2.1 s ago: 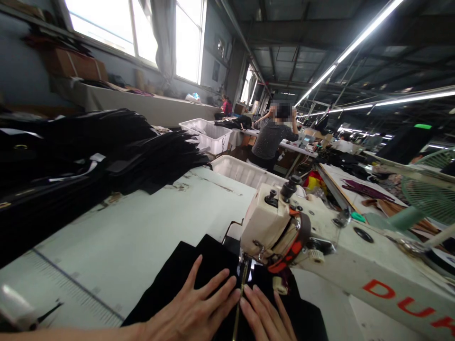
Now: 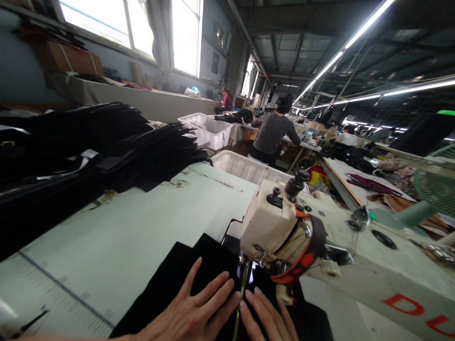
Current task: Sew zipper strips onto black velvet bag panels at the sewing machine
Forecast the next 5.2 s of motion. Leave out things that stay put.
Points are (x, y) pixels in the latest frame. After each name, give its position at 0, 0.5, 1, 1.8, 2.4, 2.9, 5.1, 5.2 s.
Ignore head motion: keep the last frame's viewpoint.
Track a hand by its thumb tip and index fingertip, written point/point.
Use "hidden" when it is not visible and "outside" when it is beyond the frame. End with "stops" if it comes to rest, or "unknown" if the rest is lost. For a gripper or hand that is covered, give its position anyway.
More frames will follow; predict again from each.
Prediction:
black velvet bag panel with gold zipper: (238, 320) (238, 319) (237, 324) (237, 317) outside outside outside outside
left hand: (206, 320)/(244, 299) (207, 317)/(245, 297) (207, 336)/(245, 302) (215, 322)/(249, 278) outside/(241, 300) outside outside outside

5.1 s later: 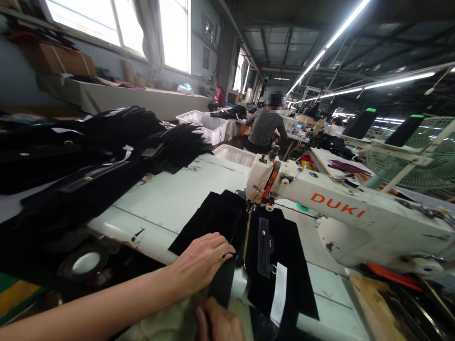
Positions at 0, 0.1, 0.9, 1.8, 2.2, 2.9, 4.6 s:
left hand: (229, 253)/(237, 256) (220, 254)/(238, 255) (235, 256)/(237, 249) (237, 256)/(242, 253) (241, 258)/(244, 255) (220, 261)/(239, 241) (228, 248)/(234, 250)

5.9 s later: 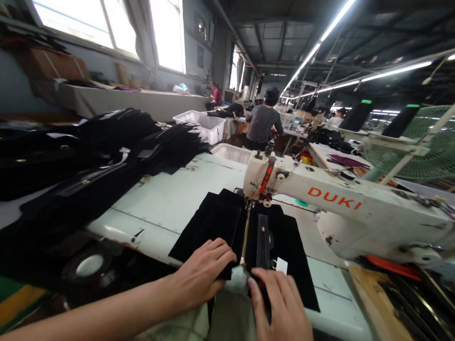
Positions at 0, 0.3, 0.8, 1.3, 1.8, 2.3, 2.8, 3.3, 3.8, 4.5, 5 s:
black velvet bag panel with gold zipper: (245, 238) (244, 236) (244, 233) (243, 234) (243, 233) (243, 225) (245, 213) (246, 205) (246, 201) stops
left hand: (220, 275)/(236, 269) (223, 274)/(240, 266) (219, 268)/(240, 262) (223, 266)/(241, 264) (226, 268)/(240, 263) (223, 264)/(241, 256) (229, 240)/(243, 236) (232, 225)/(248, 221) (234, 219)/(247, 215) (233, 218)/(246, 216) (237, 215)/(245, 216)

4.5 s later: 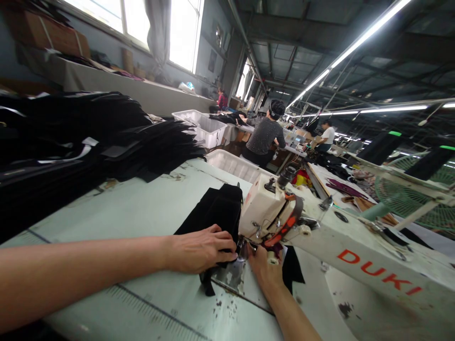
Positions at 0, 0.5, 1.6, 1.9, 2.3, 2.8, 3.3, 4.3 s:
left hand: (219, 265)/(239, 264) (227, 261)/(238, 264) (231, 257)/(237, 260) (233, 254)/(236, 259) (232, 260)/(234, 264) (229, 259)/(234, 260) (231, 257)/(237, 259) (229, 248)/(238, 249)
right hand: (249, 243)/(248, 242) (249, 263)/(239, 251) (247, 257)/(239, 256) (247, 258)/(238, 255) (248, 262)/(237, 256) (252, 260)/(240, 253) (251, 265)/(239, 256) (248, 252)/(239, 250)

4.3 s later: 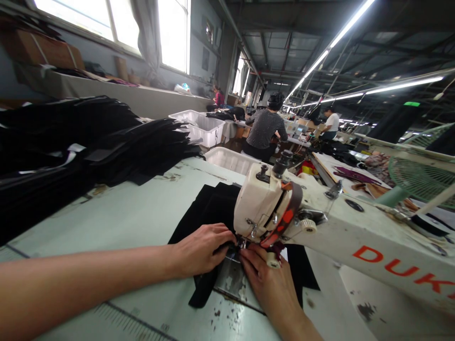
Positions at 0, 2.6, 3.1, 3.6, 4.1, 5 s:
black velvet bag panel with gold zipper: (238, 233) (238, 226) (236, 230) (179, 247) (119, 316) outside
left hand: (227, 249)/(237, 249) (226, 257)/(238, 257) (230, 223)/(239, 226) (175, 284)/(188, 248) outside/(124, 284) outside
right hand: (248, 251)/(238, 250) (252, 253)/(242, 248) (250, 257)/(243, 253) (258, 311)/(251, 301) (155, 335)/(170, 301) outside

